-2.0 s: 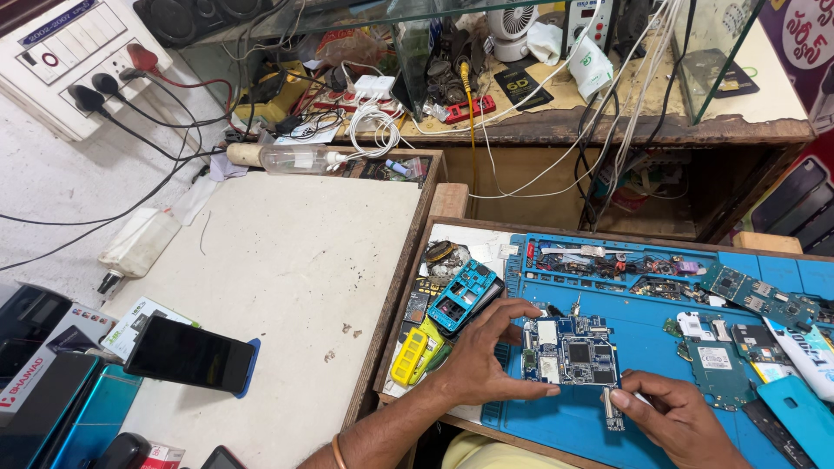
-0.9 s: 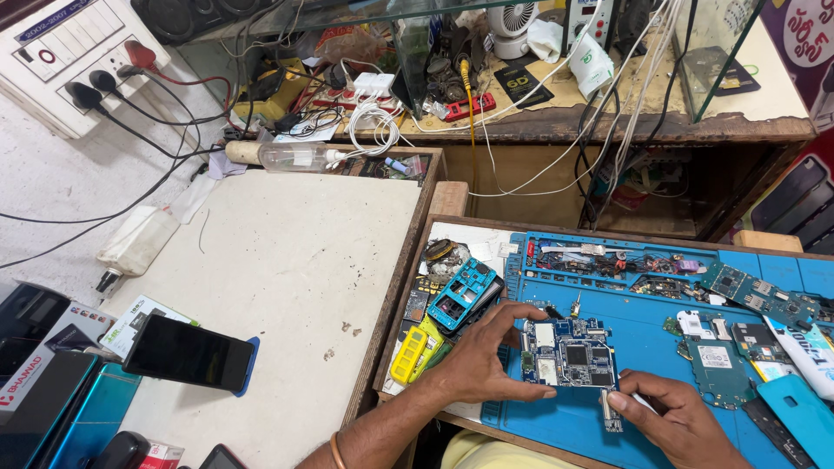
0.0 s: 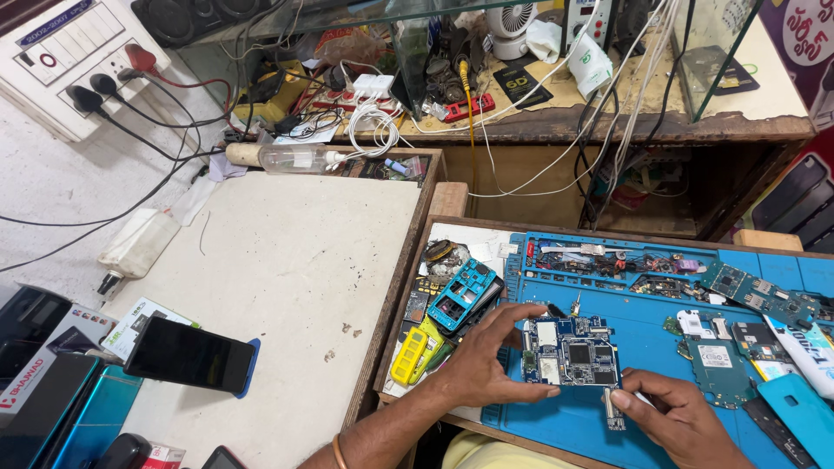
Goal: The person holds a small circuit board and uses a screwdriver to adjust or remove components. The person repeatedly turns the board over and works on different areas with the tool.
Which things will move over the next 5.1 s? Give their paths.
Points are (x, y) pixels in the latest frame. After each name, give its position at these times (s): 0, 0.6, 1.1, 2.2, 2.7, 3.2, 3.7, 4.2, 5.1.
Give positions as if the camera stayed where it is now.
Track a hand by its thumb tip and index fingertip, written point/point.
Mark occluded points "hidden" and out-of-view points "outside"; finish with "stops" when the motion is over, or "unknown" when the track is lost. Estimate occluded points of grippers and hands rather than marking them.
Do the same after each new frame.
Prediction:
blue circuit board with large chip: (572, 354) (546, 313) (549, 323) (556, 331) (530, 305) (555, 331) (531, 334) (510, 340) (524, 323)
gray and white toothbrush: (623, 378) (639, 344) (623, 356) (603, 369) (619, 354) (603, 361) (584, 382) (571, 388) (607, 340)
left hand: (548, 400)/(544, 309) (538, 354)/(517, 280) (535, 363)/(523, 286) (545, 374)/(533, 299) (527, 344)/(505, 272) (543, 372)/(535, 295) (493, 335)/(537, 295) (464, 291)/(544, 308) (498, 319)/(507, 278)
right hand: (620, 395)/(615, 404) (652, 380)/(655, 335) (633, 385)/(629, 350) (627, 401)/(607, 365) (642, 391)/(626, 352) (622, 398)/(611, 359) (603, 415)/(589, 380) (589, 420)/(580, 385) (623, 377)/(604, 364)

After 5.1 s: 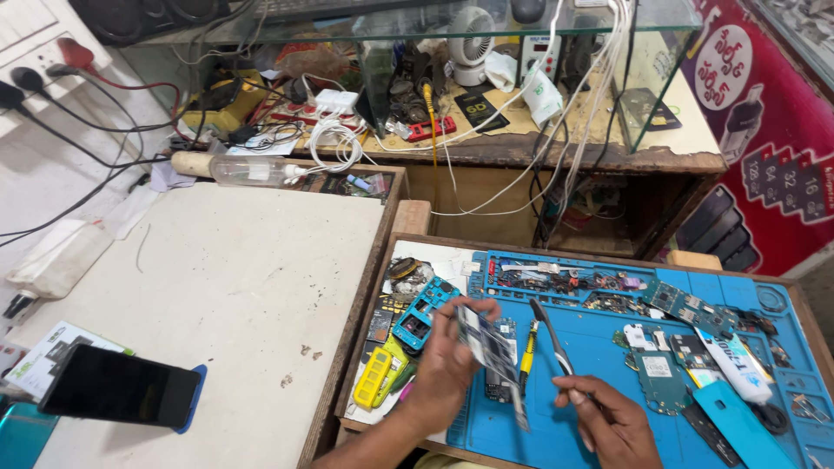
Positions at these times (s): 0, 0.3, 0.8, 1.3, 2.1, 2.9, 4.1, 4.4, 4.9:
blue circuit board with large chip: (489, 347) (513, 378) (518, 386) (541, 361) (490, 325) (501, 336) (523, 357) (545, 392) (524, 357)
gray and white toothbrush: (562, 361) (544, 373) (539, 377) (585, 367) (591, 365) (561, 377) (609, 345) (598, 365) (612, 359)
left hand: (464, 344)/(471, 302) (496, 413)/(498, 329) (508, 433)/(504, 341) (516, 414)/(506, 326) (495, 361)/(467, 295) (493, 355)/(480, 305) (508, 381)/(507, 331) (526, 411)/(532, 356) (511, 380)/(508, 327)
right hand: (578, 397)/(560, 384) (566, 400)/(551, 401) (554, 402)/(548, 401) (594, 378)/(587, 386) (600, 399)/(605, 351) (575, 404)/(566, 367) (611, 387)/(609, 354) (585, 401)/(586, 371) (612, 389)/(614, 358)

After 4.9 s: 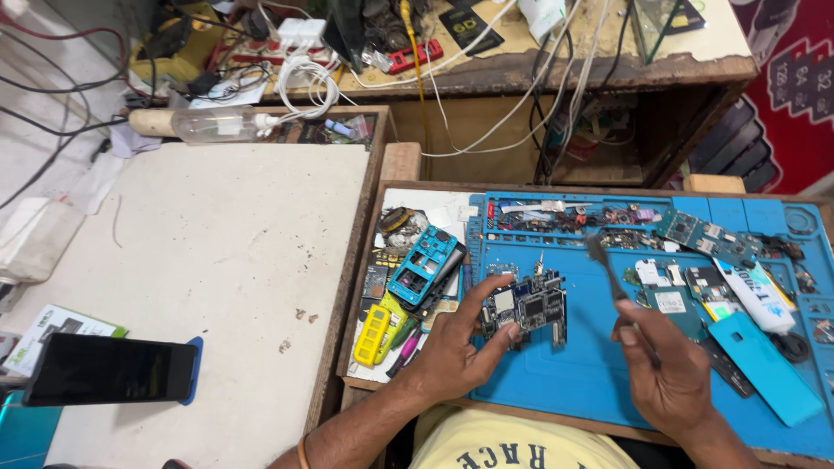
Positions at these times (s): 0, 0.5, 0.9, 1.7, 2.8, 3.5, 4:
blue circuit board with large chip: (525, 306) (508, 289) (507, 289) (504, 285) (525, 305) (501, 270) (503, 267)
gray and white toothbrush: (622, 301) (579, 317) (591, 309) (594, 306) (561, 321) (590, 306) (580, 297)
left hand: (512, 331)/(507, 275) (497, 317)/(487, 264) (494, 314)/(483, 267) (493, 306)/(478, 253) (516, 349)/(509, 271) (498, 317)/(469, 241) (502, 314)/(473, 237)
right hand: (621, 332)/(624, 301) (589, 344)/(583, 306) (594, 341)/(593, 301) (604, 336)/(602, 297) (578, 349)/(570, 312) (601, 331)/(598, 294) (597, 327)/(591, 290)

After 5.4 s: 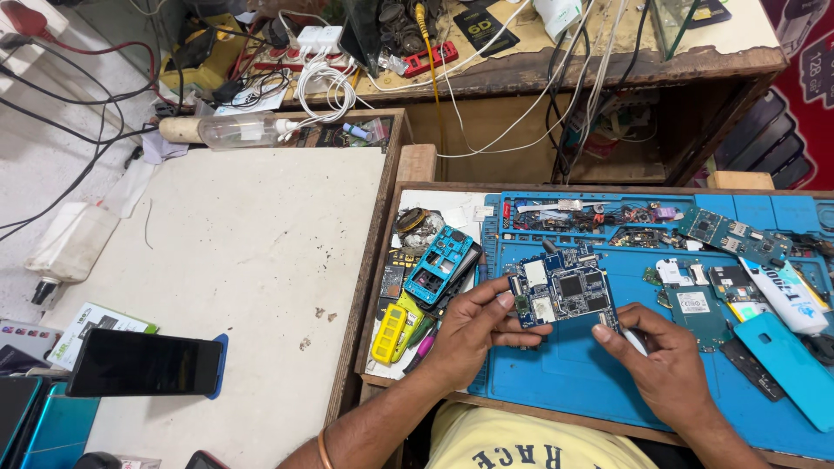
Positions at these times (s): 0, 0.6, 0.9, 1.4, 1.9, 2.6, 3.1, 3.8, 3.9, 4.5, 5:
blue circuit board with large chip: (562, 289) (554, 295) (551, 302) (552, 305) (556, 304) (591, 325) (596, 329) (591, 330) (591, 330) (564, 327) (554, 310)
gray and white toothbrush: (623, 331) (616, 336) (602, 354) (594, 356) (606, 350) (612, 282) (619, 285) (614, 290) (614, 289) (604, 327) (604, 295)
left hand: (506, 296)/(528, 281) (511, 300)/(510, 284) (508, 296)/(501, 287) (507, 296)/(506, 288) (510, 303)/(514, 288) (547, 341)/(551, 327) (554, 354)/(554, 339) (548, 348)/(550, 331) (548, 346)/(551, 331) (526, 309)/(529, 293) (521, 300)/(524, 295)
right hand: (599, 336)/(600, 337) (592, 343)/(595, 346) (571, 364)/(596, 372) (559, 361)/(581, 369) (576, 358)/(571, 345) (632, 326)/(614, 318) (637, 330)/(616, 320) (639, 326)/(615, 320) (635, 326)/(612, 319) (594, 346)/(587, 347) (620, 327)/(598, 328)

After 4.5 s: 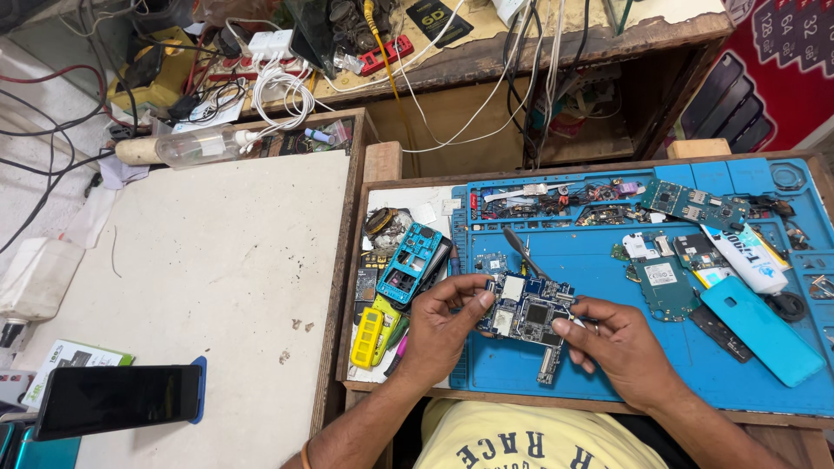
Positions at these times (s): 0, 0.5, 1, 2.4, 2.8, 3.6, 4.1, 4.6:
blue circuit board with large chip: (529, 311) (517, 296) (451, 271) (487, 320) (490, 322) (482, 305) (459, 279) (450, 272)
gray and white toothbrush: (569, 307) (567, 275) (561, 286) (590, 296) (581, 306) (570, 308) (575, 295) (562, 307)
left hand: (488, 299)/(491, 282) (484, 290)/(487, 285) (423, 257)/(427, 248) (478, 306)/(483, 292) (489, 319)/(494, 303) (468, 292)/(476, 281) (438, 266)/(443, 253) (425, 261)/(429, 248)
right hand: (561, 327)/(555, 328) (584, 305)/(564, 308) (586, 317)/(573, 281) (605, 307)/(592, 286) (597, 316)/(592, 295) (586, 321)/(580, 299) (593, 309)/(585, 288) (581, 319)/(568, 303)

